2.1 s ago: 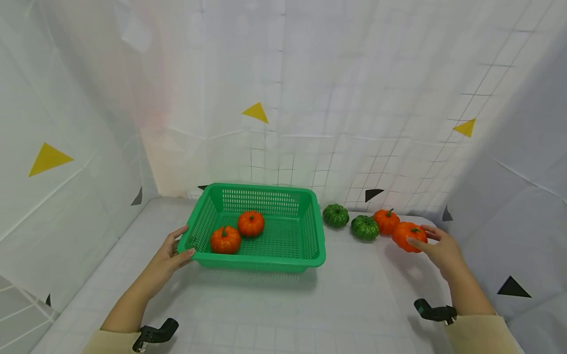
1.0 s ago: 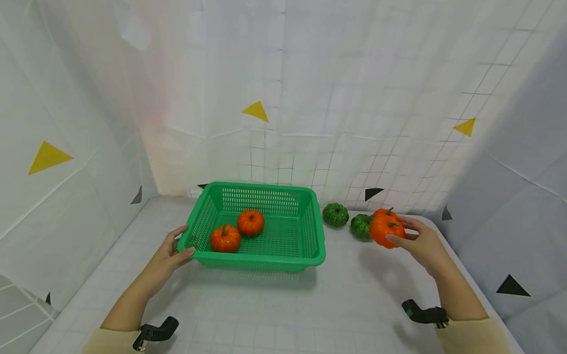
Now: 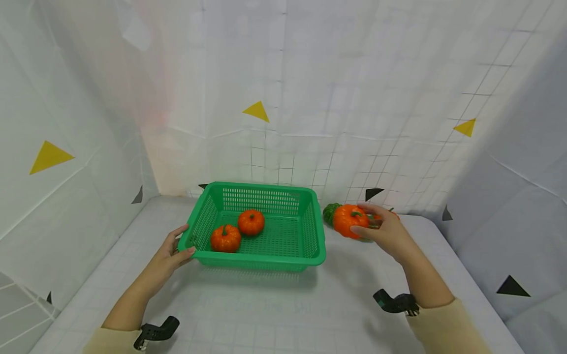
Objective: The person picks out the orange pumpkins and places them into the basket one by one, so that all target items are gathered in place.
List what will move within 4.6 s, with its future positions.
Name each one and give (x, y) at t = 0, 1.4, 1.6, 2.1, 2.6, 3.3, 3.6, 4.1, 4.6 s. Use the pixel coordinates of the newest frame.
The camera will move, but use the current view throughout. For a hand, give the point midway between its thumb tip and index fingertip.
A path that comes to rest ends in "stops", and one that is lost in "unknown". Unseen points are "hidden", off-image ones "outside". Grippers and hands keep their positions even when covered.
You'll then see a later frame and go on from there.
orange pumpkin: (351, 221) (302, 226) (297, 226) (282, 230) (274, 235) (275, 241) stops
right hand: (360, 216) (310, 220) (304, 221) (288, 224) (279, 230) (279, 235) (280, 236) (281, 234) (289, 226)

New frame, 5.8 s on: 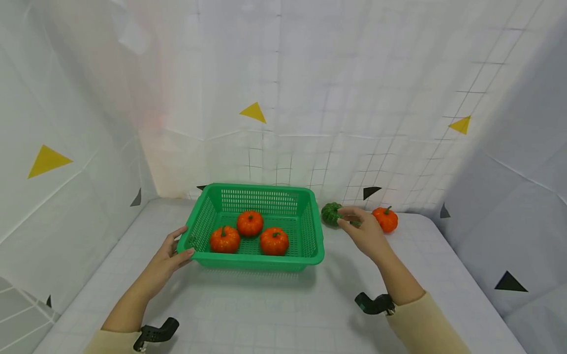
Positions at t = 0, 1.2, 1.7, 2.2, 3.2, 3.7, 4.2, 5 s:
right hand: (344, 216) (394, 218) (400, 215) (399, 215) (396, 215) (402, 213) (402, 211) (395, 211)

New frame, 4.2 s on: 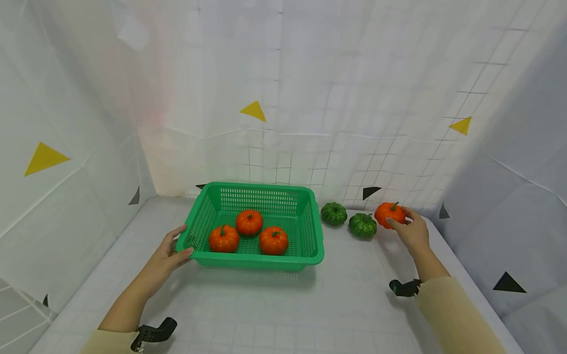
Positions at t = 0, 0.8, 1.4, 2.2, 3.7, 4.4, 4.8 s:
orange pumpkin: (390, 215) (384, 216) (370, 213) (335, 205) (287, 203) (280, 210) (279, 214)
right hand: (402, 211) (395, 212) (381, 208) (345, 201) (294, 197) (287, 203) (285, 206)

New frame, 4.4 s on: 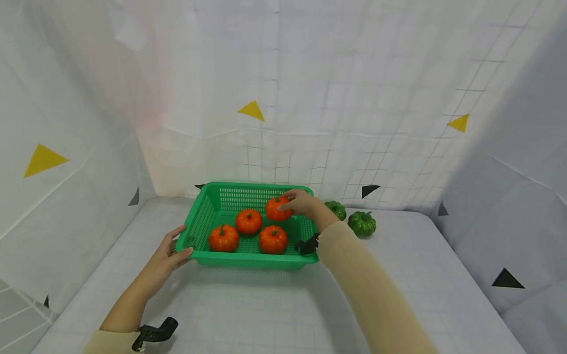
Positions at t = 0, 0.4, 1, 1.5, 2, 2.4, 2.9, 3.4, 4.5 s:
right hand: (286, 203) (284, 205) (283, 210) (284, 211) (285, 211) (286, 208) (288, 205) (293, 210) (310, 230)

